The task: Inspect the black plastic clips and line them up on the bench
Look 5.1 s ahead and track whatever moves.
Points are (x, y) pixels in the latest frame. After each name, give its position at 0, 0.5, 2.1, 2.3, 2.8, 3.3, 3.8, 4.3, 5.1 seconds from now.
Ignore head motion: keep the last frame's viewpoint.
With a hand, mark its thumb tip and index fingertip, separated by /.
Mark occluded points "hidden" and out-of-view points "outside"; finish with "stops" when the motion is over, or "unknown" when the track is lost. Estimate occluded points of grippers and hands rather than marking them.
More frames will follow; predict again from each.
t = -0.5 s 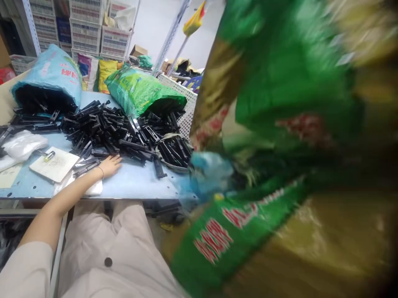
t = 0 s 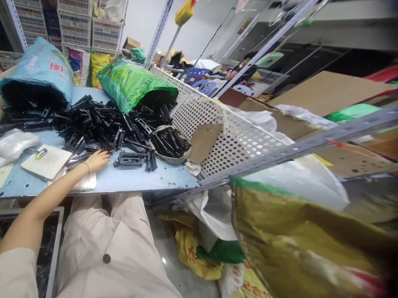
bunch of black plastic clips: (129, 160) (129, 160) (108, 176) (109, 175) (110, 172) (111, 169) (118, 172) (111, 177) (111, 176)
left hand: (104, 165)/(110, 161) (86, 158)/(88, 150) (112, 162)/(114, 166) (110, 159)/(112, 167) unknown

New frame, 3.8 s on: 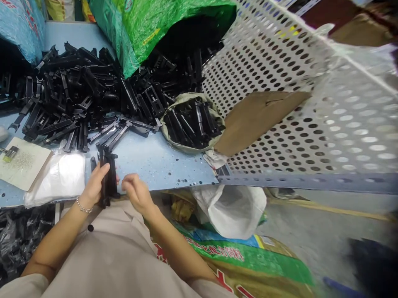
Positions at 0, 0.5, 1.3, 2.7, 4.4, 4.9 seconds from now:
bunch of black plastic clips: (108, 176) (98, 185) (98, 185) (94, 173) (86, 177) (99, 175)
black plastic clip: (117, 137) (117, 137) (117, 137) (117, 137) (117, 137) (124, 142)
left hand: (109, 163)/(115, 163) (103, 175)/(98, 160) (102, 177)/(96, 161) (95, 159)/(88, 137) (88, 164)/(82, 153) (107, 169)/(94, 151)
right hand: (125, 181)/(124, 182) (106, 168)/(107, 173) (105, 168)/(106, 177) (103, 180)/(108, 191) (97, 186)/(100, 195) (123, 148)/(120, 141)

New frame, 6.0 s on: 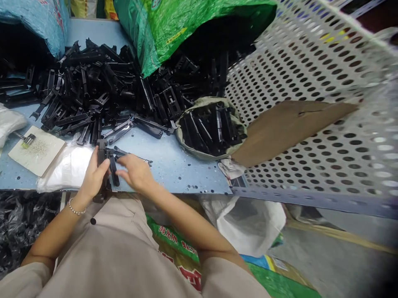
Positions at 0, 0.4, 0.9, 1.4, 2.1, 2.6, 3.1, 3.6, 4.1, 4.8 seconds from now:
bunch of black plastic clips: (104, 168) (106, 177) (105, 175) (79, 170) (80, 176) (82, 175) (90, 176) (111, 170) (110, 165) (118, 167)
black plastic clip: (132, 157) (132, 157) (132, 157) (132, 157) (132, 157) (132, 157) (130, 159) (147, 165) (138, 171) (152, 170)
black plastic clip: (119, 132) (119, 132) (119, 132) (119, 132) (119, 132) (119, 132) (119, 132) (119, 132) (119, 132) (130, 141)
left hand: (110, 158)/(106, 148) (113, 162)/(115, 162) (111, 159)/(114, 162) (80, 157)/(87, 160) (80, 163)/(88, 165) (83, 163)/(91, 165) (95, 164)/(96, 163) (113, 158)/(114, 161) (110, 159)/(107, 149) (123, 159)/(117, 142)
right hand: (112, 175)/(113, 166) (117, 165)/(119, 163) (117, 160)/(117, 157) (136, 209)/(141, 223) (147, 166)/(134, 169) (154, 165)/(127, 162) (139, 163)/(139, 152) (114, 193)/(117, 187) (136, 163)/(138, 150) (130, 151)/(132, 139)

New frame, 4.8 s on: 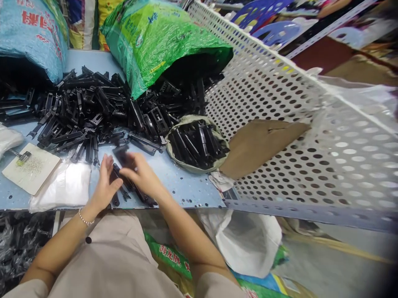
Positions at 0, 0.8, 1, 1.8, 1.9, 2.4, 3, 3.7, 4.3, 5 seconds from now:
bunch of black plastic clips: (112, 184) (98, 184) (92, 186) (110, 188) (107, 191) (115, 181) (104, 181) (117, 185) (101, 172) (83, 196)
left hand: (116, 176)/(111, 159) (96, 168)/(104, 173) (102, 192)/(86, 172) (114, 181)/(103, 163) (110, 180)/(105, 164) (123, 166)/(125, 155) (104, 165)/(106, 155) (115, 176)/(108, 163) (75, 182)/(72, 184) (61, 188)/(67, 171)
right hand: (123, 167)/(124, 156) (101, 210)/(104, 204) (100, 209)/(101, 212) (123, 192)/(118, 184) (124, 183)/(120, 177) (128, 168)/(129, 166) (108, 198)/(110, 200) (121, 204)/(119, 190) (101, 190)/(96, 184) (93, 199)/(85, 208)

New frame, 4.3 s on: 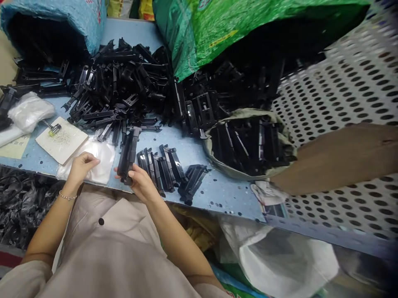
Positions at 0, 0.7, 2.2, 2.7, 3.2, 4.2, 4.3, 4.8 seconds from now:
bunch of black plastic clips: (129, 154) (106, 174) (138, 172) (127, 153) (122, 149) (123, 163) (107, 177) (92, 170)
left hand: (100, 160)/(96, 161) (86, 163)/(93, 147) (62, 179)/(64, 175) (99, 160)/(96, 161) (93, 161)/(92, 164) (87, 161)/(94, 151) (86, 162)/(93, 150) (96, 204)/(104, 188)
right hand: (128, 171)/(121, 165) (116, 179)/(106, 185) (148, 163)/(137, 158) (125, 167)/(122, 168) (118, 163)/(114, 162) (119, 179)/(118, 183) (116, 186)/(116, 190) (99, 189)/(95, 187)

